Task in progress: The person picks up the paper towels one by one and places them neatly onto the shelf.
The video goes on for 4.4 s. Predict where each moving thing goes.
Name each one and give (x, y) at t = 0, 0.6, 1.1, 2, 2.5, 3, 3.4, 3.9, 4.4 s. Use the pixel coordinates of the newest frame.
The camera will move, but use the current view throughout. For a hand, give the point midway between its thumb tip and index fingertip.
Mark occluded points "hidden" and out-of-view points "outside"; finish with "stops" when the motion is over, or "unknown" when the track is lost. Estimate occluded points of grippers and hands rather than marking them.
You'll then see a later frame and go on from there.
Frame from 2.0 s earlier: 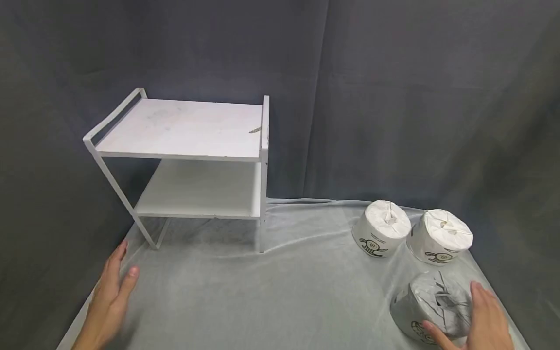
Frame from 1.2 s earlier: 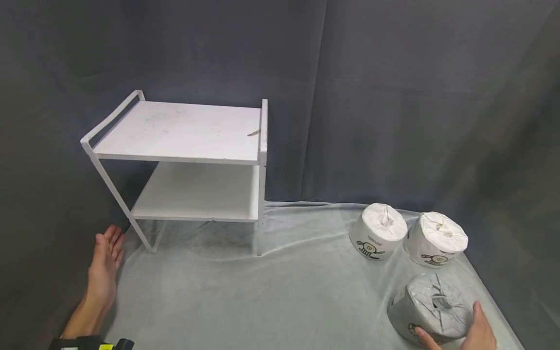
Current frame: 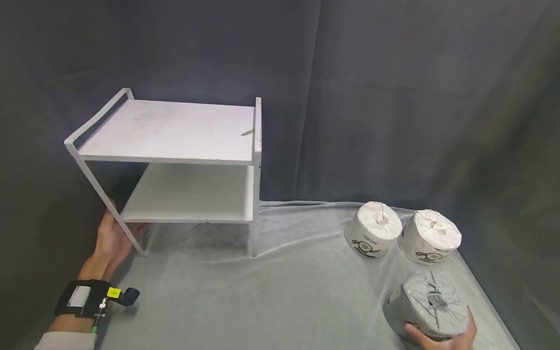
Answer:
wrapped paper roll with grayish wrapper: (424, 307) (424, 306) (425, 306) (421, 300) (397, 290) (346, 283) (309, 284) (262, 275) (223, 249)
right hand: (430, 307) (423, 301) (418, 301) (406, 295) (394, 291) (348, 284) (313, 282) (270, 272) (236, 246)

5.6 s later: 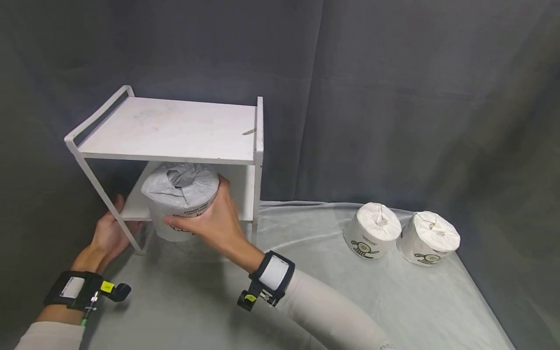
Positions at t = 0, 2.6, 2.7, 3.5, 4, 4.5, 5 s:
wrapped paper roll with grayish wrapper: (179, 199) (153, 175) (153, 174) (160, 179) stops
right hand: (195, 194) (166, 165) (166, 166) (176, 197) (197, 234) (248, 257) (306, 248)

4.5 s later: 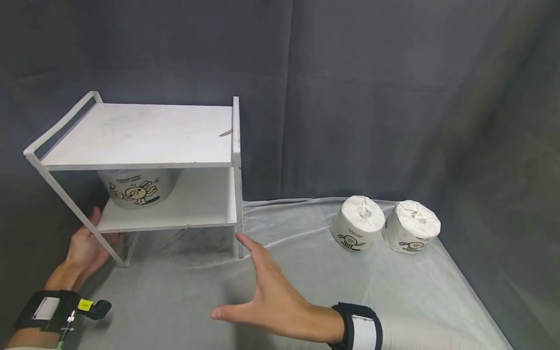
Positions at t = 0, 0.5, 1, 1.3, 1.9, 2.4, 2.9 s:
right hand: (230, 261) (290, 247) (333, 240) (357, 238) (366, 231) (361, 224) unknown

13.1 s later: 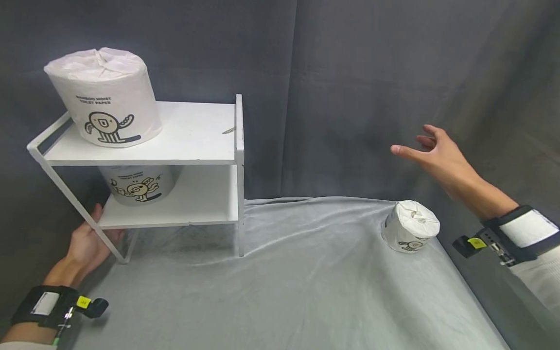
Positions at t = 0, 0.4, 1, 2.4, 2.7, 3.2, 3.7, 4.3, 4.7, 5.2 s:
right hand: (404, 139) (421, 163) (436, 199) (439, 232) (434, 232) (425, 227) (413, 220) (409, 218) (410, 218) (413, 211)

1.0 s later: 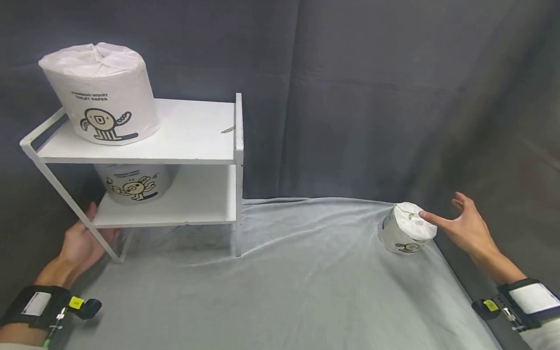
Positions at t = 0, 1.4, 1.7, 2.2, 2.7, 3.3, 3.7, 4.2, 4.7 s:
wrapped white paper roll with cartoon print: (408, 228) (408, 228) (408, 228) (408, 228) (406, 228) (405, 227) (406, 226) (409, 220) (414, 200)
right hand: (435, 202) (437, 234) (432, 235) (423, 229) (411, 222) (408, 220) (408, 220) (411, 213) (416, 193)

